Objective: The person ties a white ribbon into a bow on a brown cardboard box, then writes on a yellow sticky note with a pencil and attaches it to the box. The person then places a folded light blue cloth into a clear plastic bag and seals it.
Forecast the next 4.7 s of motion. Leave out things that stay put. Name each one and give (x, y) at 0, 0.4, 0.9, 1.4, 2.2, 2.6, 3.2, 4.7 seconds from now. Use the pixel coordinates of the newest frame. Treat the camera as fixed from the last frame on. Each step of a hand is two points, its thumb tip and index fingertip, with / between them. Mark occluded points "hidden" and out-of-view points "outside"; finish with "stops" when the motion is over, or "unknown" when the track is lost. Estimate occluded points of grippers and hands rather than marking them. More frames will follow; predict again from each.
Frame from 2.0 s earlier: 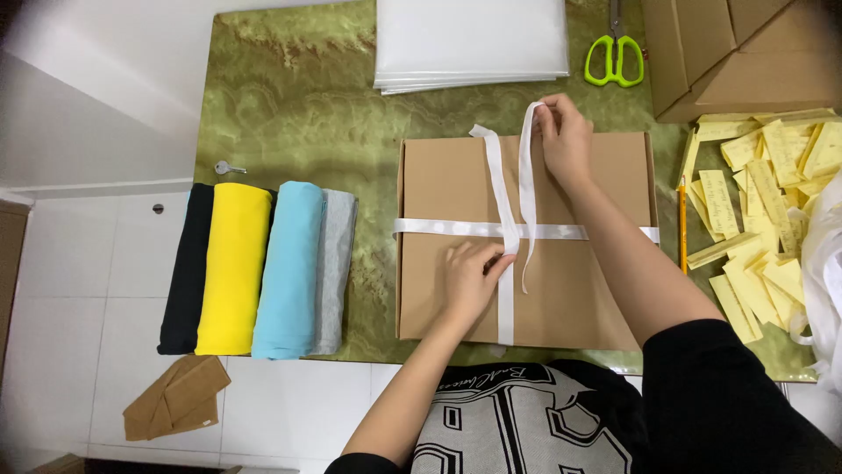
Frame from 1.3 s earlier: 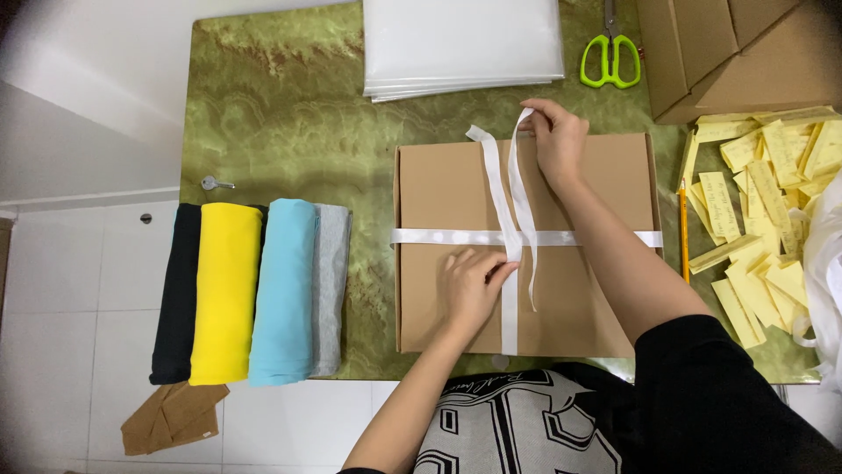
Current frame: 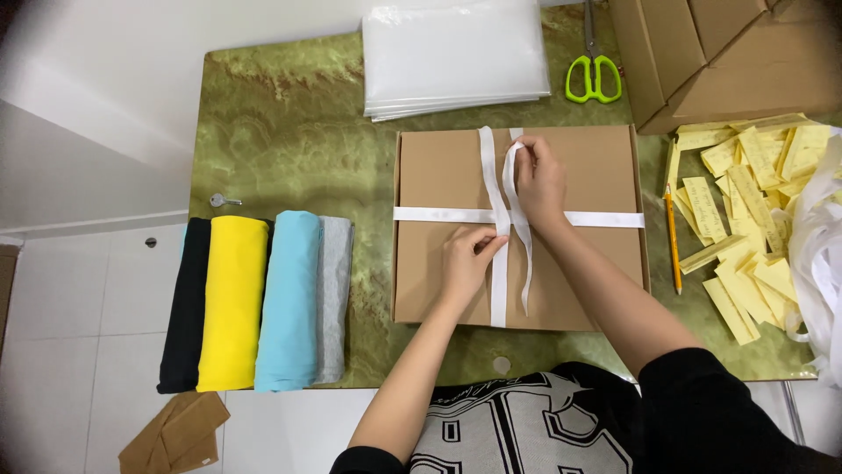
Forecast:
brown cardboard box: (518, 226) (518, 226) (518, 226) (518, 226) (518, 235) (520, 251) stops
white satin ribbon: (507, 219) (510, 218) (509, 218) (505, 220) (502, 221) (502, 221) (502, 224) (503, 239)
left hand: (505, 239)/(498, 237) (505, 234)/(498, 232) (500, 235)/(495, 230) (494, 226)/(477, 208) (400, 236)/(390, 212) (435, 239)/(429, 227) (511, 244)/(500, 244) (491, 243)/(488, 234)
right hand: (522, 148)/(514, 145) (536, 221)/(547, 200) (523, 289)/(536, 293) (545, 330)/(538, 306) (626, 232)/(632, 217) (593, 240)/(594, 227) (505, 257)/(514, 261) (527, 161)/(512, 146)

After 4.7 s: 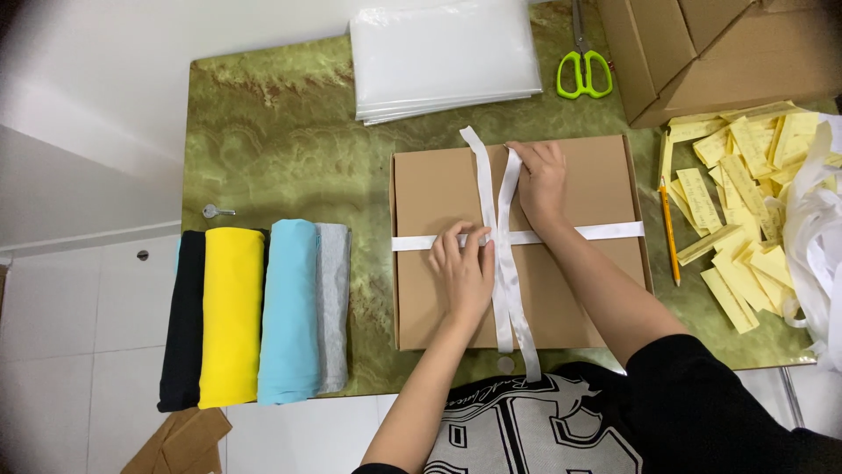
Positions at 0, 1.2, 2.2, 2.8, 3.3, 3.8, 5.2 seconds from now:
white satin ribbon: (501, 238) (507, 238) (507, 246) (511, 251) (514, 247) (505, 243) (510, 253)
left hand: (490, 243)/(487, 234) (502, 245)/(489, 238) (502, 231)/(494, 231) (500, 237)/(484, 216) (538, 229)/(531, 229) (509, 202)/(503, 189) (504, 271)/(506, 243)
right hand: (522, 158)/(506, 144) (518, 276)/(511, 285) (521, 292)/(515, 306) (532, 312)/(524, 305) (534, 177)/(530, 175) (523, 173)/(525, 171) (528, 282)/(530, 281)

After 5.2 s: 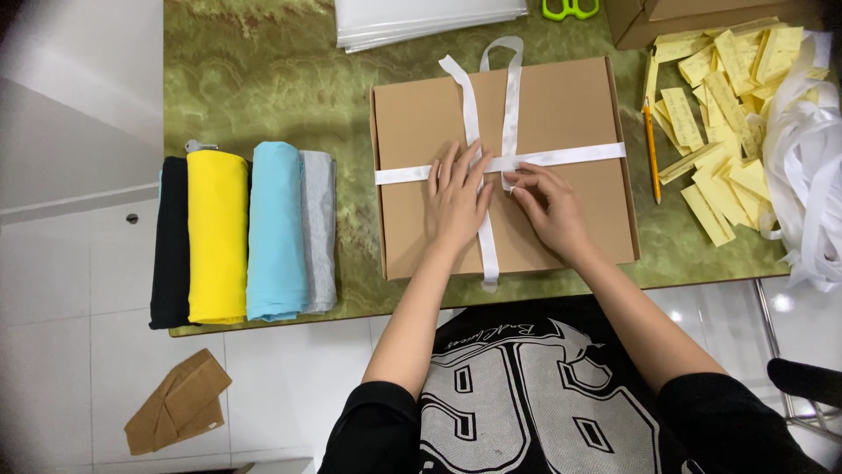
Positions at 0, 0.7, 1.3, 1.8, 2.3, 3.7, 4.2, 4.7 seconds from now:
white satin ribbon: (495, 165) (494, 166) (491, 165) (480, 165) (484, 166) (495, 183) (489, 180) (490, 167)
left hand: (489, 184)/(490, 153) (479, 179)/(485, 149) (482, 179)/(475, 146) (460, 167)/(452, 146) (475, 169)/(474, 171) (465, 182)/(464, 157) (475, 180)/(466, 149) (480, 157)/(468, 138)
right hand: (512, 189)/(513, 189) (524, 250)/(513, 252) (516, 178)/(508, 177) (494, 145)/(484, 156) (494, 177)/(485, 179) (526, 228)/(513, 238) (508, 221)/(496, 217) (493, 211)/(483, 209)

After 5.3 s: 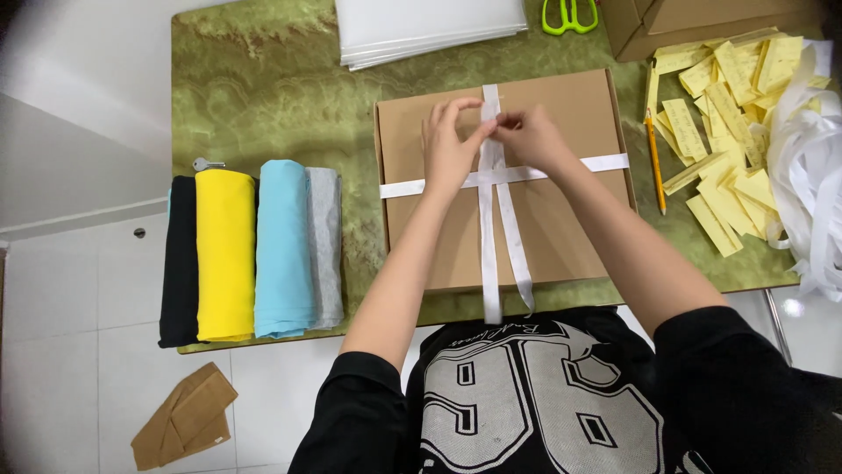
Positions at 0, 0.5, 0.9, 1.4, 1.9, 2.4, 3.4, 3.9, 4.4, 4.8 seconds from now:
white satin ribbon: (492, 175) (494, 178) (491, 180) (496, 179) (496, 180) (496, 180) (495, 190) (509, 211) stops
left hand: (494, 123)/(480, 105) (491, 123)/(483, 122) (502, 180)/(483, 172) (508, 204)/(494, 206) (512, 195)/(493, 189) (509, 188)/(497, 193) (482, 202)/(486, 194) (490, 223)/(510, 215) stops
right hand: (486, 130)/(493, 129) (488, 136)/(492, 131) (488, 160)/(490, 163) (488, 156)/(490, 157) (488, 159)/(490, 158) (486, 158)/(489, 160) (498, 163)/(501, 169) (560, 194)/(560, 197) (593, 184)/(600, 182) (538, 218)/(551, 213)

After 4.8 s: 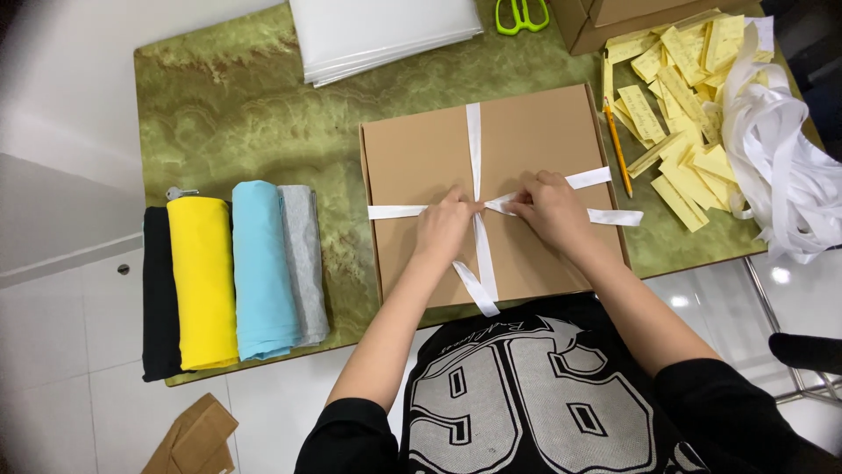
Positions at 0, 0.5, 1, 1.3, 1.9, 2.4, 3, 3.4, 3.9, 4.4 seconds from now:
brown cardboard box: (491, 198) (491, 198) (486, 216) (480, 213) (487, 206) stops
left hand: (463, 216)/(485, 211) (462, 217)/(486, 211) (463, 223)/(458, 224) (454, 229)/(443, 240) (476, 176)/(477, 189) (482, 201)/(487, 209) (486, 208)/(494, 199) (483, 216)/(497, 199) (493, 209)/(498, 196) (486, 207)/(490, 193)
right hand: (511, 209)/(522, 203) (509, 218)/(516, 215) (524, 227)/(521, 238) (520, 215)/(520, 230) (491, 176)/(500, 206) (493, 196)/(493, 217) (485, 213)/(474, 209) (483, 212)/(468, 206) (483, 211)/(470, 203) (483, 211)/(489, 192)

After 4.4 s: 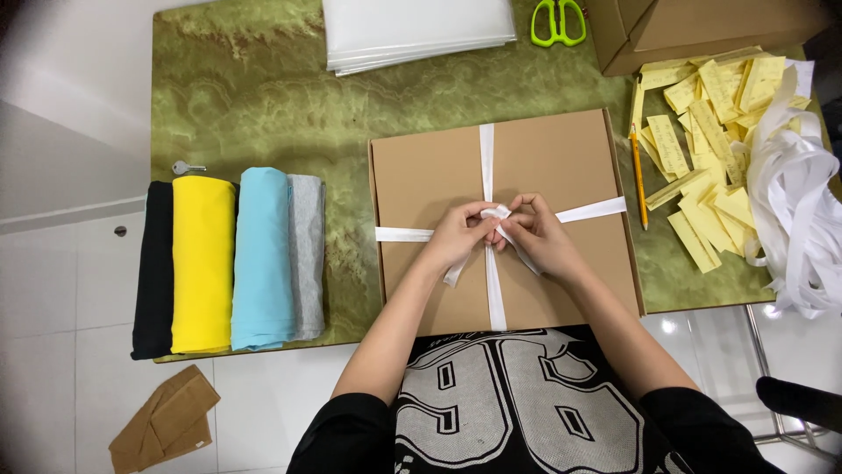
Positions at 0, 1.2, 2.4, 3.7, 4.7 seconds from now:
left hand: (499, 221)/(504, 207) (504, 232)/(512, 229) (464, 243)/(464, 240) (495, 192)/(500, 195) (507, 200)/(507, 195)
right hand: (496, 226)/(504, 206) (521, 222)/(526, 200) (553, 210)/(552, 205) (525, 196)/(526, 179) (519, 207)/(514, 189)

